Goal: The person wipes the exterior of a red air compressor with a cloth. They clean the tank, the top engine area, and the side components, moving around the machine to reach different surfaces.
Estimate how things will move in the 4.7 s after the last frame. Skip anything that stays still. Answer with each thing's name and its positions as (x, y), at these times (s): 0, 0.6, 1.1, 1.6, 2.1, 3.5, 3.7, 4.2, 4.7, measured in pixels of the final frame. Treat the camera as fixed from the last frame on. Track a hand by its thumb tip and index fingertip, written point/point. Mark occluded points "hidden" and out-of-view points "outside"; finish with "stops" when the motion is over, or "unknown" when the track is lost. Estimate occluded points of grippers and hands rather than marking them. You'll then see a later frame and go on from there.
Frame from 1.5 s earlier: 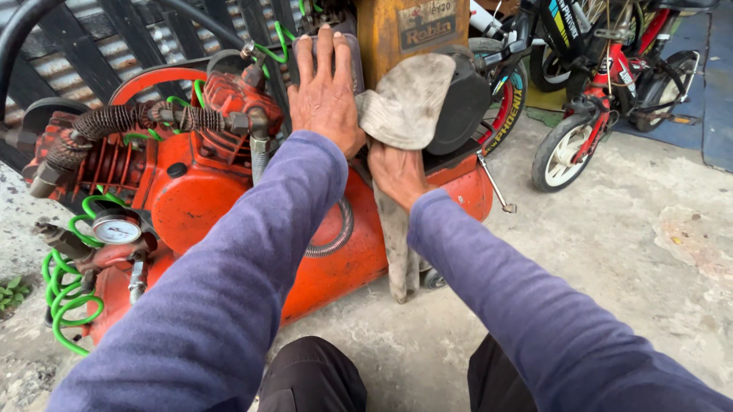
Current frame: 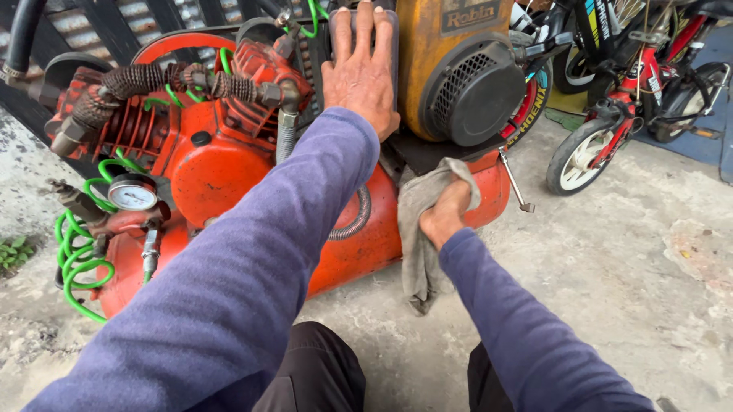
dirty grey cloth: (424, 217) (461, 199) (470, 212) (486, 191) outside hidden hidden hidden hidden
left hand: (385, 114)/(381, 12) (388, 117)/(387, 30) (394, 114)/(388, 42) (394, 99)/outside outside unknown
right hand: (459, 165)/(445, 159) (510, 155)/(492, 140) (526, 164)/(506, 149) (543, 150)/(510, 139) outside unknown

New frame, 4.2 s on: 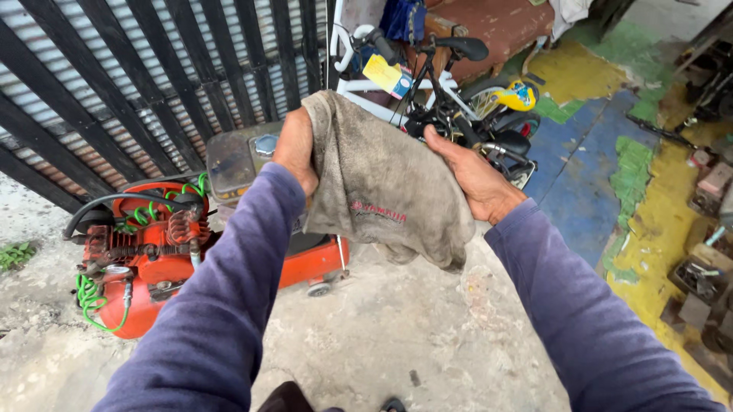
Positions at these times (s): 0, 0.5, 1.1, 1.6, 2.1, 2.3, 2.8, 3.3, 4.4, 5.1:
dirty grey cloth: (387, 183) (429, 98) (442, 142) (450, 154) (432, 164) (425, 163) (386, 183) (328, 200) (343, 208) (345, 209)
left hand: (325, 98)/(355, 108) (426, 77)/(419, 61) (419, 104)/(400, 95) (419, 113)/(406, 123) (415, 131)/(402, 135) (409, 135)/(397, 136) (337, 133)/(337, 128) unknown
right hand: (424, 136)/(397, 156) (448, 109)/(440, 123) (466, 99)/(435, 107) (458, 136)/(438, 150) (429, 140)/(412, 153) (419, 140)/(404, 151) (388, 161)/(375, 169) (330, 212)/(326, 211) (337, 225)/(337, 223) (337, 229)/(336, 224)

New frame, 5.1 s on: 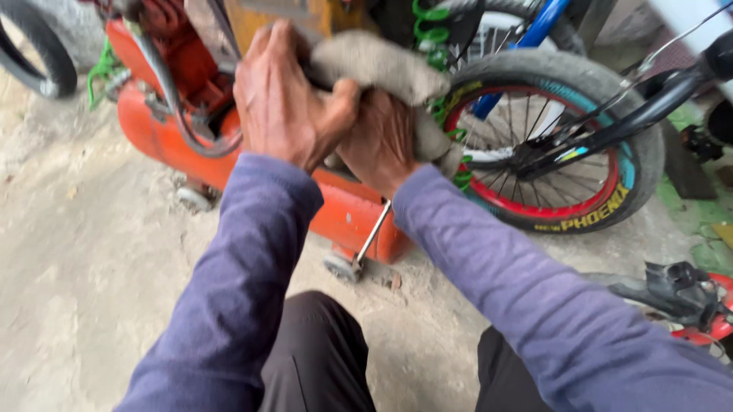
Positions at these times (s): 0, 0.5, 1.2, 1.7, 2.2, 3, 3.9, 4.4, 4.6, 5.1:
dirty grey cloth: (384, 80) (386, 87) (390, 71) (379, 61) (365, 66) (382, 77) (407, 92) (406, 116) (423, 107) (408, 105)
left hand: (337, 79)/(300, 58) (334, 77)/(301, 63) (341, 77)/(307, 70) (346, 80)/(311, 71) (349, 80)/(312, 69) (345, 71)/(307, 61) (346, 73)/(310, 61) (352, 74)/(313, 58) (350, 77)/(313, 63) (348, 79)/(315, 65)
right hand: (328, 115)/(336, 100) (356, 106)/(357, 87) (387, 79)/(380, 49) outside outside (385, 41)/(392, 33) (401, 64)/(421, 52) (424, 73)/(421, 62) (444, 61)/(432, 57) (423, 60)/(413, 55)

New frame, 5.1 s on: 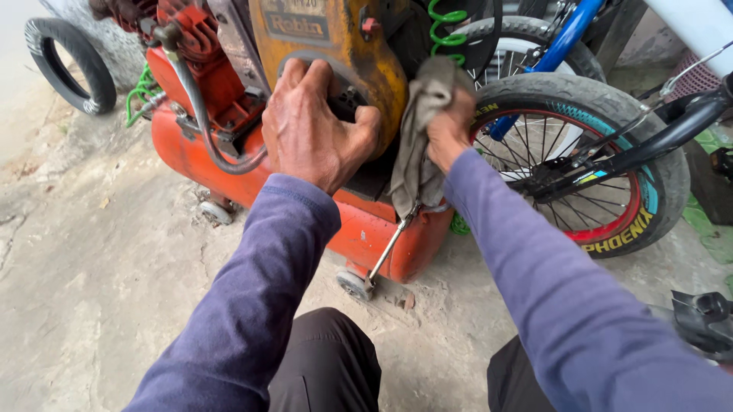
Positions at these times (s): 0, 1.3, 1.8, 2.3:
dirty grey cloth: (421, 128) (413, 127) (393, 106) (378, 103)
right hand: (435, 88)/(426, 83) (413, 105)/(407, 99) (395, 93)/(394, 77) (391, 86)/(385, 71)

